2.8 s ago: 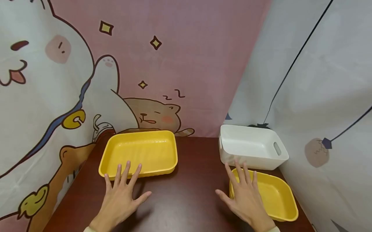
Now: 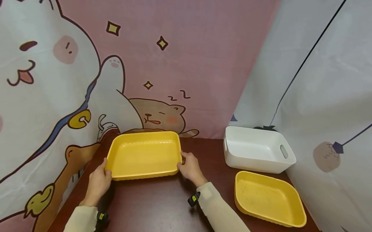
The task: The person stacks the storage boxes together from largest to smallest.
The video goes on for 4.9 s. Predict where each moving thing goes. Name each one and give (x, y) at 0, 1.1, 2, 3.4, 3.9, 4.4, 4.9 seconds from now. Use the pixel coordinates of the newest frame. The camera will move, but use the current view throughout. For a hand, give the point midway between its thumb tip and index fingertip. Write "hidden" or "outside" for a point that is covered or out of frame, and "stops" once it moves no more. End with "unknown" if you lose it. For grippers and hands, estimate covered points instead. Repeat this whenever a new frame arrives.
large yellow tray: (145, 156) (150, 158) (160, 163) (172, 166) (175, 167) (180, 168) (183, 169)
left hand: (109, 164) (115, 166) (125, 169) (138, 172) (140, 172) (144, 172) (148, 172)
right hand: (184, 157) (188, 161) (200, 168) (214, 174) (217, 174) (222, 175) (225, 176)

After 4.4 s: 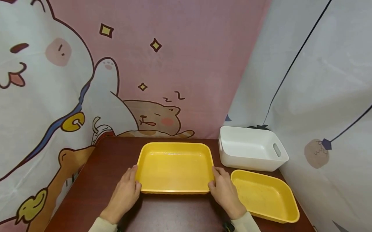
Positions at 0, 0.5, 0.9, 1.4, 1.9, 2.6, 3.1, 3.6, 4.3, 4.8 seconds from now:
large yellow tray: (176, 168) (178, 169) (179, 169) (182, 171) (185, 171) stops
left hand: (140, 173) (144, 174) (145, 174) (148, 175) (150, 175) (151, 176) (151, 175) (160, 171) (188, 162) (204, 156)
right hand: (217, 174) (220, 175) (221, 176) (225, 178) (227, 180) (228, 181) (228, 181) (236, 174) (254, 162) (264, 157)

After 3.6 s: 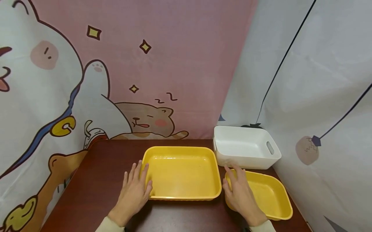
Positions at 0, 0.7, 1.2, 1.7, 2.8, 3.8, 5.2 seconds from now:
left hand: (153, 173) (182, 163) (198, 157) (213, 151) (226, 146) (223, 145) (224, 143)
right hand: (230, 173) (247, 160) (257, 155) (265, 148) (267, 148) stops

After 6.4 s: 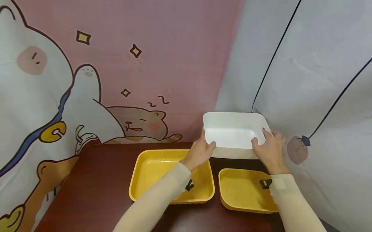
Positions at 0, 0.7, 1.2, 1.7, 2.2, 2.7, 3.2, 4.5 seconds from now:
white storage box with handle slots: (237, 135) (223, 136) (210, 141) (196, 148) (183, 154) (177, 160) (174, 166) (172, 172)
left hand: (213, 135) (197, 134) (183, 138) (168, 144) (155, 151) (149, 159) (146, 167) (143, 174)
right hand: (265, 135) (254, 137) (243, 140) (231, 146) (218, 153) (212, 160) (209, 165) (206, 172)

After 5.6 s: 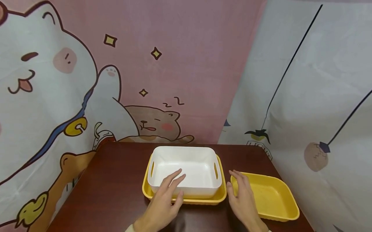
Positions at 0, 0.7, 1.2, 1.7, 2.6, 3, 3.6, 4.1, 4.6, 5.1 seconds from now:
small yellow tray: (265, 196) (265, 196) (265, 196) (265, 196) (265, 196) (262, 196) (262, 196) (261, 195) (263, 190) (262, 182)
left hand: (189, 184) (216, 194) (234, 198) (245, 202) (249, 197) (247, 191) (245, 193) (247, 193) (248, 188) (247, 183)
right hand: (234, 178) (249, 182) (260, 184) (273, 186) (286, 189) (291, 194) (292, 195) (292, 194) (294, 188) (293, 180)

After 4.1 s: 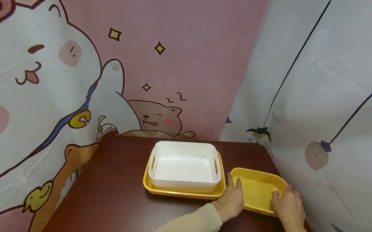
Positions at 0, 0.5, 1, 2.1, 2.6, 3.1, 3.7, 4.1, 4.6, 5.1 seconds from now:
small yellow tray: (260, 191) (261, 186) (261, 179) (248, 165) (234, 159) (221, 156) (206, 152) (197, 152) (189, 154) (185, 155)
left hand: (246, 189) (247, 184) (246, 179) (232, 167) (217, 159) (202, 154) (188, 149) (177, 150) (171, 153) (168, 153)
right hand: (291, 192) (293, 186) (293, 178) (281, 164) (266, 158) (252, 155) (237, 152) (227, 151) (218, 151) (214, 149)

